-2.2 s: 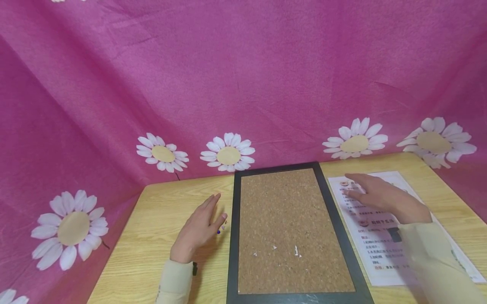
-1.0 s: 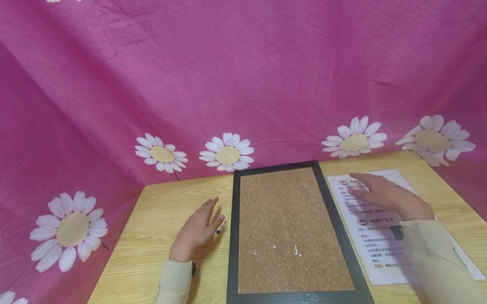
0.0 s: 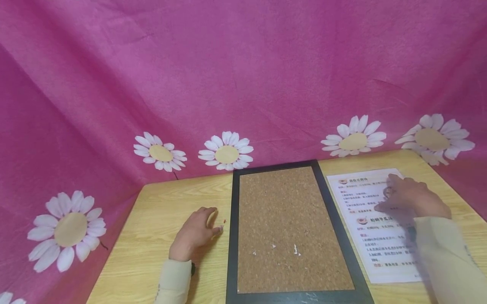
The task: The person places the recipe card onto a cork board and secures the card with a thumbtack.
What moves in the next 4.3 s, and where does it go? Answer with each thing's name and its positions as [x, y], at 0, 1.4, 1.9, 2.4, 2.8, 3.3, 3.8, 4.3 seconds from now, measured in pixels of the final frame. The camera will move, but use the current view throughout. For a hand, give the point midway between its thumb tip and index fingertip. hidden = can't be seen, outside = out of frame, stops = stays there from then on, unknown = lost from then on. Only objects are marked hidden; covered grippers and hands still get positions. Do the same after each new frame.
laminated recipe card: [393, 223] [393, 209] [400, 172] [396, 145] [393, 147] [336, 173] [316, 206] [313, 212]
left hand: [223, 216] [221, 227] [221, 230] [222, 232] [247, 213] [247, 208] [247, 208] [248, 204]
right hand: [378, 191] [412, 167] [436, 140] [455, 126] [451, 130] [383, 151] [349, 176] [345, 183]

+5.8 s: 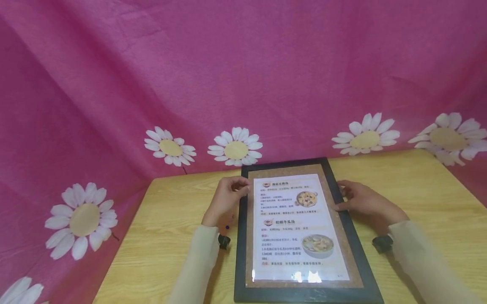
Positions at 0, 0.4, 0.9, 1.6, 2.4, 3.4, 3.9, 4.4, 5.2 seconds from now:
pink thumbtack: [248, 187] [253, 175] [259, 178] stops
left hand: [253, 185] [256, 173] [261, 175] [262, 176] [261, 175] [227, 200] [230, 219] stops

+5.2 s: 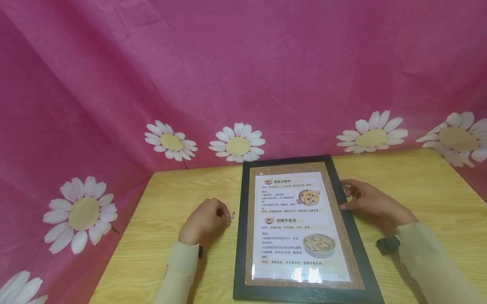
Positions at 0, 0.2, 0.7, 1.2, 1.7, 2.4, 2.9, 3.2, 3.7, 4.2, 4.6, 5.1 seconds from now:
blue thumbtack: [226, 219] [230, 208] [255, 186] [283, 172] [303, 170] [310, 171] stops
left hand: [232, 217] [235, 208] [258, 186] [284, 173] [304, 167] [310, 169] [309, 169] [309, 168] [307, 167] [307, 167] [284, 175] [245, 190]

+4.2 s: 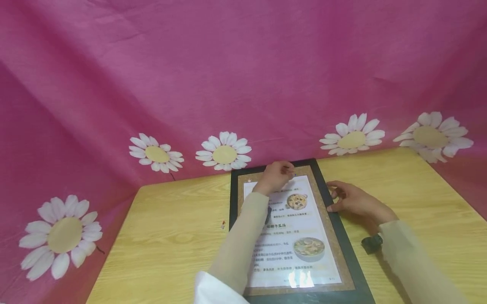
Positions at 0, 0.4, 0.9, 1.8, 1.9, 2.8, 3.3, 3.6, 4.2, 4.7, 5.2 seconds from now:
pale translucent thumbtack: [222, 226] [222, 226] [222, 226] [222, 226] [222, 226] [221, 226] [221, 226] [223, 228] [242, 244] [260, 270] [265, 282]
left hand: [294, 171] [270, 180] [233, 198] [225, 221] [225, 222] [226, 225] [226, 225] [228, 224] [245, 241] [261, 264] [266, 277]

